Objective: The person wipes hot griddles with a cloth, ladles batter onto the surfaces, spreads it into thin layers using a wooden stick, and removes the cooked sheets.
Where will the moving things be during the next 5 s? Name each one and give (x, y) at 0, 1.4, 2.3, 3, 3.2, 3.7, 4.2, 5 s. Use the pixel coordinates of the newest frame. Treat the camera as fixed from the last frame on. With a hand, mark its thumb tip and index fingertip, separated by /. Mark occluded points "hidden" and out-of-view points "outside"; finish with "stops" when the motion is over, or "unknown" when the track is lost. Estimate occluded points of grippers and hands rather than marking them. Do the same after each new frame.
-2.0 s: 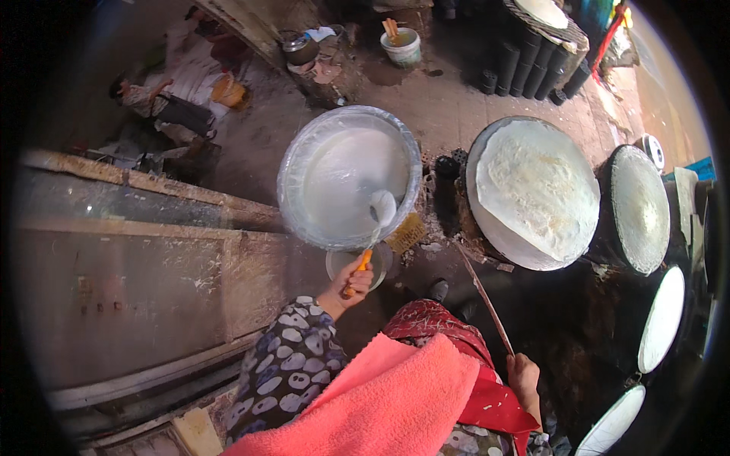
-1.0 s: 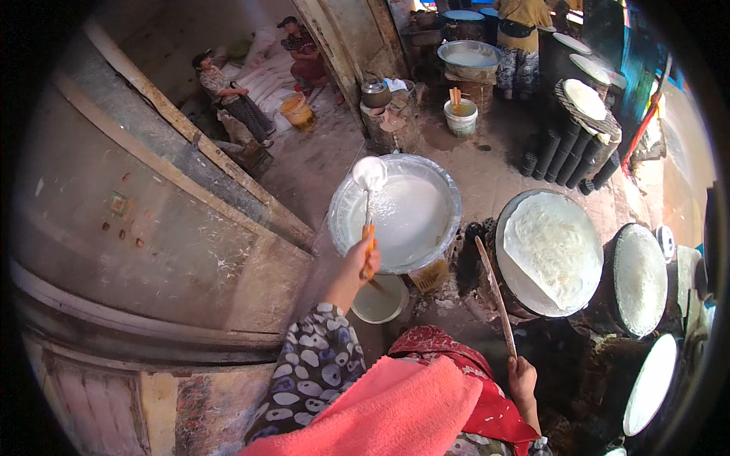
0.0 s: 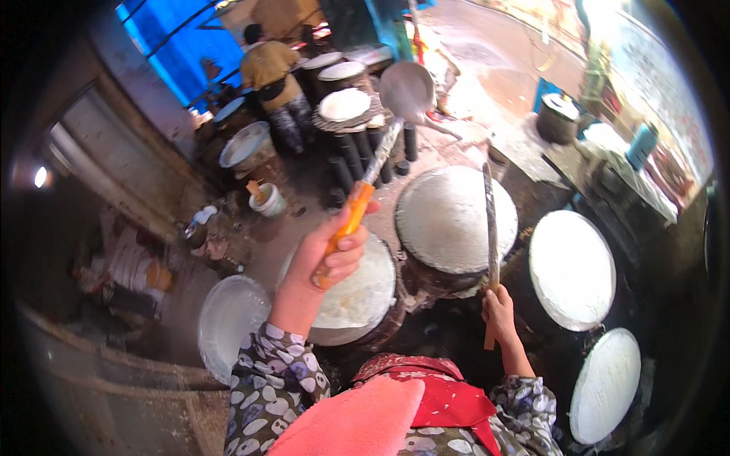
metal ladle with orange handle: (374, 169) (436, 189) (386, 218) (382, 248) (372, 259) (368, 271) (377, 270) (380, 241)
long flat wooden spreading stick: (493, 253) (480, 220) (478, 210) (476, 199) (450, 223) (467, 218) (467, 255) (460, 270)
left hand: (342, 209)/(377, 208) (423, 223)/(421, 199) (379, 263)/(368, 237) (379, 299)/(363, 274) (375, 311)/(354, 289) (376, 319)/(356, 298) (379, 320)/(361, 298) (379, 287)/(378, 274)
right hand: (489, 291)/(485, 291) (481, 260)/(483, 257) (496, 248)/(496, 240) (501, 228)/(501, 228) (496, 249)/(495, 248) (510, 240)/(509, 239) (524, 274)/(526, 273) (469, 319)/(469, 324)

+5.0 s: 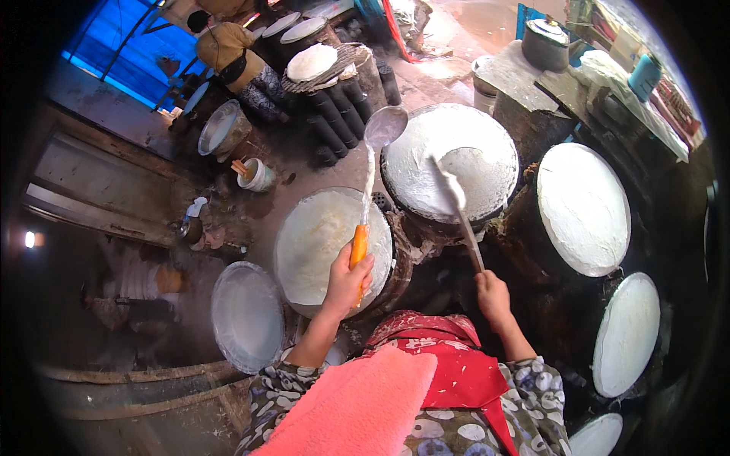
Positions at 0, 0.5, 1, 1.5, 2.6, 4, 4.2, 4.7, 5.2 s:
metal ladle with orange handle: (366, 205) (364, 215) (369, 216) (378, 218) (387, 217) (411, 205) (409, 205) (380, 213) (348, 170)
long flat wooden spreading stick: (463, 221) (490, 215) (480, 223) (502, 174) (516, 167) (449, 193) (480, 175) (402, 167) (431, 198)
left hand: (373, 258)/(370, 241) (368, 261)/(372, 248) (375, 256)/(376, 247) (381, 259)/(384, 252) (386, 254)/(393, 248) (417, 237)/(414, 240) (412, 230)/(412, 235) (371, 229)/(392, 224) (333, 210)/(360, 196)
right hand: (479, 275)/(480, 280) (501, 265)/(499, 272) (507, 273)/(510, 279) (520, 220)/(521, 229) (524, 198)/(525, 198) (471, 241)/(475, 245) (488, 225)/(491, 232) (446, 236)/(449, 234) (474, 233)/(480, 235)

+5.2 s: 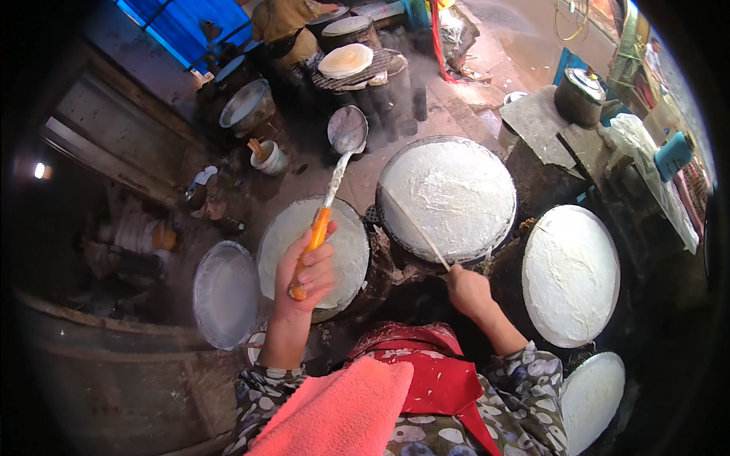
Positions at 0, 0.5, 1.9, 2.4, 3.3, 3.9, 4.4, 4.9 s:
metal ladle with orange handle: (330, 197) (254, 216) (304, 310) (433, 444) outside (250, 350) (217, 326) (240, 326)
long flat wooden spreading stick: (419, 231) (444, 208) outside outside outside (377, 374) (344, 370) (302, 346)
thin round cooked sheet: (299, 239) (299, 239) (413, 454) outside outside hidden hidden hidden
left hand: (308, 233)/(335, 225) (255, 265)/(268, 247) (277, 326)/(296, 333) (406, 429)/(407, 442) outside (248, 376)/(255, 375) (218, 341)/(225, 344) (238, 343)/(238, 343)
right hand: (452, 276)/(457, 279) (456, 262)/(462, 266) outside outside outside (386, 420)/(394, 427) (365, 411)/(374, 415) (321, 391)/(327, 392)

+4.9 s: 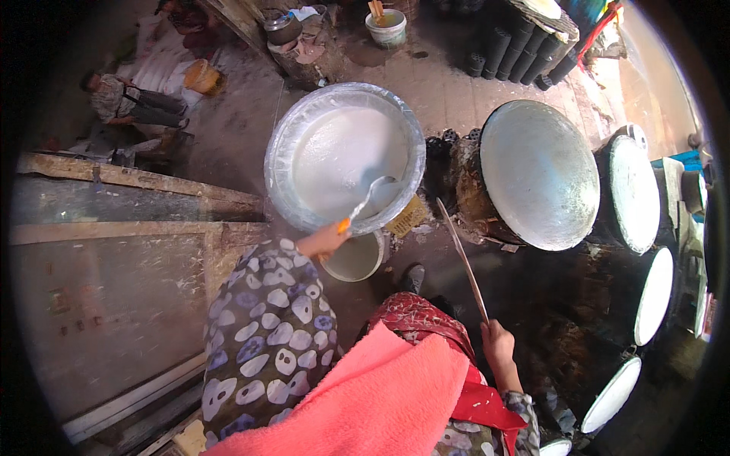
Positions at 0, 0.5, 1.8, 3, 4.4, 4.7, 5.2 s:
metal ladle with orange handle: (358, 209) (345, 227) (531, 170) (539, 144) (500, 212) (496, 219) (478, 202)
long flat wooden spreading stick: (465, 264) (396, 227) (557, 241) (586, 213) (565, 172) (559, 173) (567, 155)
left hand: (350, 234)/(342, 233) (323, 252)/(342, 264) (494, 197)/(511, 219) (527, 186)/(517, 167) (490, 276)/(473, 257) (480, 287)/(468, 260) (475, 276)/(456, 254)
right hand: (483, 327)/(488, 330) (411, 261)/(407, 281) (538, 278)/(534, 283) (571, 253)/(568, 254) (580, 218)/(580, 216) (579, 225)/(580, 225) (589, 207)/(587, 204)

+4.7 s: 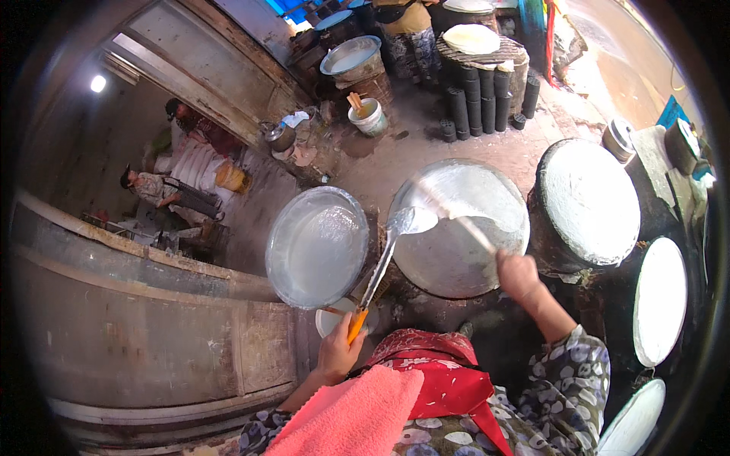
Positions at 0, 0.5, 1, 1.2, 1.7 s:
metal ladle with orange handle: (375, 279) (362, 269) (379, 283) (391, 300) (371, 274)
long flat wooden spreading stick: (464, 221) (473, 200) (474, 278) (497, 308) (435, 284)
left hand: (365, 332)/(351, 312) (364, 324)/(349, 309) (369, 330)/(364, 321) (368, 345)/(374, 336) (353, 318)/(357, 317)
right hand: (501, 263)/(505, 263) (514, 242)/(514, 239) (529, 319)/(534, 319) (537, 363)/(543, 364) (436, 334)/(438, 335)

